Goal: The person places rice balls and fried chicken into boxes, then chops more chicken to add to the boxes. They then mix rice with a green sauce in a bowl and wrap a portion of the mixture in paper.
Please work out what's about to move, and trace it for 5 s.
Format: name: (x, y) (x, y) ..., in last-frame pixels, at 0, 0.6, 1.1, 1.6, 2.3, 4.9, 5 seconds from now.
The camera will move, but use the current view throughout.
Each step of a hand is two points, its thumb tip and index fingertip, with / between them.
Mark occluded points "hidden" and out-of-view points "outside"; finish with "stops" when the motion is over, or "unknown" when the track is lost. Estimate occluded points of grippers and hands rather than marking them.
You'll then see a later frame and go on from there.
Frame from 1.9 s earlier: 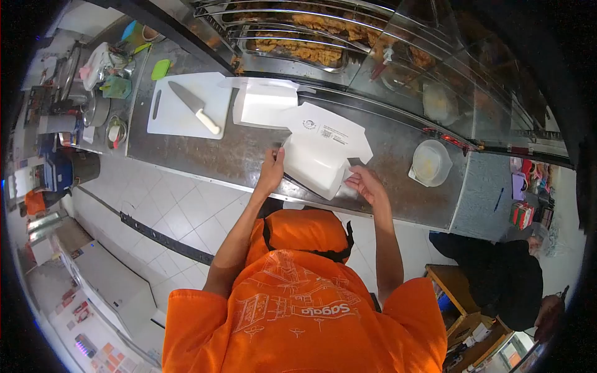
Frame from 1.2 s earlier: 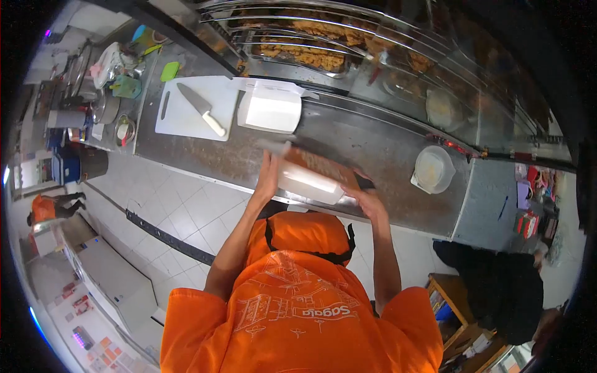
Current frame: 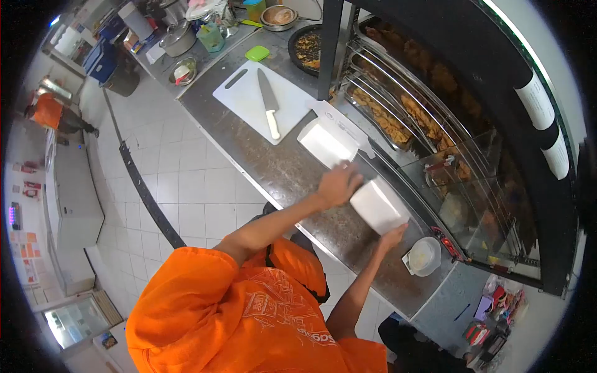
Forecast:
navy and orange takeaway box with white interior: (378, 202) (374, 179) stops
navy takeaway box with white interior: (330, 139) (330, 139) (335, 139) (293, 183) (324, 137) stops
left hand: (358, 174)/(355, 166) (80, 144)/(130, 138) (118, 99)/(130, 95) (154, 138)/(158, 141) (148, 112)/(149, 113) outside outside
right hand: (406, 223)/(402, 221) (220, 144)/(223, 139) (301, 121)/(311, 129) (275, 192)/(284, 184) (261, 99)/(274, 100) outside outside

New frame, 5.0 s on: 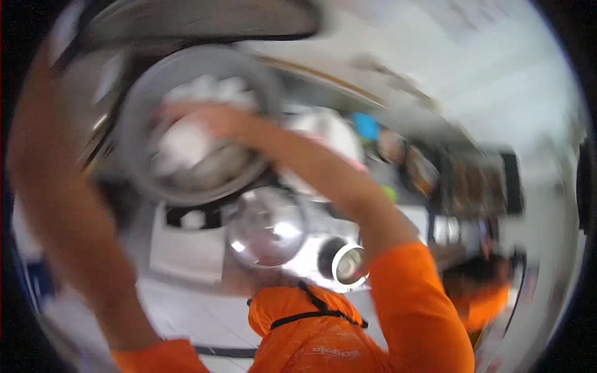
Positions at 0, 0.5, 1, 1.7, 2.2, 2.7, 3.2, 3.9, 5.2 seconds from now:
rice cooker lid: (196, 17) (211, 11) (219, 35) (273, 122) (273, 122) (273, 122) (273, 122) (273, 122) hidden
wrapped white rice ball: (185, 143) (218, 146) (261, 152) (360, 305) (413, 287) (432, 227) stops
wrapped white rice ball: hidden hidden (225, 144) (368, 282) (401, 280) (420, 254) (433, 238) (446, 231) (445, 231)
left hand: (138, 38)/(147, 20) (164, 13)/outside unknown
right hand: (167, 120)/(163, 141) (204, 171)/(194, 150) (265, 179)/(262, 132) (397, 294)/(385, 290) (435, 288)/(430, 284) (444, 228)/(444, 231) (448, 234)/(448, 230) (455, 232)/(457, 229) (452, 238)/(445, 235)

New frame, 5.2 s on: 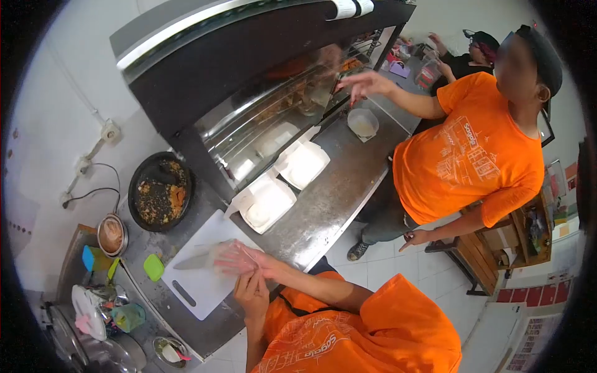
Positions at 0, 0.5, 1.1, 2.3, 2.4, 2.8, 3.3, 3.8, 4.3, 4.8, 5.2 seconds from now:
bunch of fried chicken pieces: hidden hidden hidden (358, 51) (358, 51) (351, 48) (373, 57) (396, 70) (241, 246) (155, 203) (160, 204)
left hand: (259, 275)/(258, 269) (324, 225)/(320, 218) (312, 234)/(297, 223) (336, 201)/(324, 187) (336, 199)/(323, 184) (336, 202)/(323, 187) (329, 206)/(315, 192) (322, 215)/(307, 201) (289, 277)/(288, 279) (255, 347)/(250, 344) (234, 305)/(226, 299)
right hand: (235, 240)/(217, 250) (285, 165)/(257, 173) (384, 82)/(386, 74) (374, 50)/(369, 39) (375, 51)/(370, 41) (356, 54)/(354, 41) (372, 51)/(375, 37) (397, 58)/(399, 55) (227, 240)/(226, 225) (154, 207)/(157, 190) (226, 180)/(241, 168)

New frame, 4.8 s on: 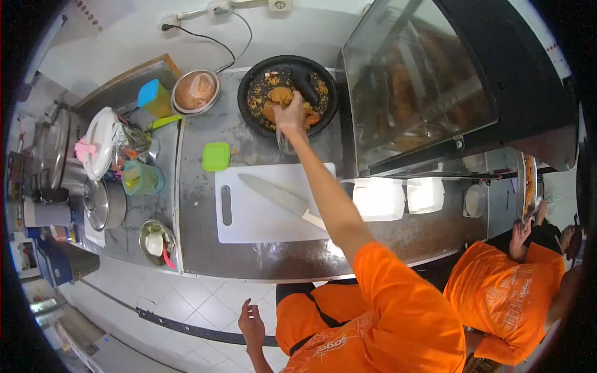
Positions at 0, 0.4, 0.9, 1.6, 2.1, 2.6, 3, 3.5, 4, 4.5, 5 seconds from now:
sliding glass door: (454, 143) (465, 150) (480, 161) (503, 177) (531, 172) stops
left hand: (255, 307)/(251, 301) (283, 266)/(280, 254) (409, 239)/(413, 216) (347, 267)/(341, 251) (294, 328)/(284, 322) (293, 322)/(279, 315) (293, 319)/(278, 310) (290, 326)/(277, 318) (281, 327)/(270, 320) (284, 320)/(272, 312) (263, 309)/(253, 298)
right hand: (279, 107)/(294, 95) (414, 171)/(438, 177) (430, 176)/(449, 179) (470, 172)/(480, 173) (501, 154)/(504, 151) (508, 92)/(508, 85) (494, 84)/(495, 76) (494, 64)/(493, 54) (482, 76)/(480, 62) (493, 135)/(494, 121) (484, 115)/(479, 109)

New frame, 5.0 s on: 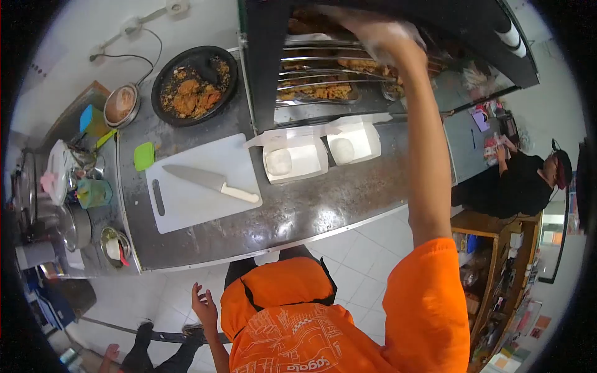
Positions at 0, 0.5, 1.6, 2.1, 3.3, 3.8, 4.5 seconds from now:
breaded chicken cutlet: hidden hidden (363, 67) (200, 202) stops
white-handled chef's knife: (212, 183) (212, 183) (212, 183) (199, 175) (204, 212) (209, 212) (213, 207)
left hand: (208, 292)/(196, 282) (218, 297)/(205, 289) (211, 285)/(199, 275) (156, 227)/(151, 221) (200, 177)/(200, 180) (210, 176)/(206, 183) (200, 150)/(206, 164)
right hand: (361, 22)/(358, 21) (334, 11)/(326, 8) (411, 91)/(397, 71) (216, 192)/(213, 178) (205, 237)/(213, 231) (209, 240)/(214, 231) (207, 224)/(217, 232)

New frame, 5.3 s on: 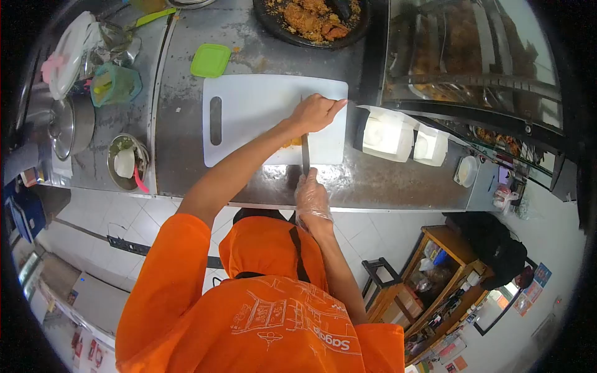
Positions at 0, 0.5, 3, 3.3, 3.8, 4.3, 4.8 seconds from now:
white-handled chef's knife: (305, 149) (302, 138) (333, 132) stops
left hand: (346, 101)/(329, 115) (338, 92)/(331, 101) (281, 240)/(284, 238) (277, 241)/(279, 238) (267, 243)/(270, 240) (262, 241)/(266, 239) (265, 237)/(268, 236)
right hand: (304, 182)/(310, 179) (308, 157)/(300, 178) unknown

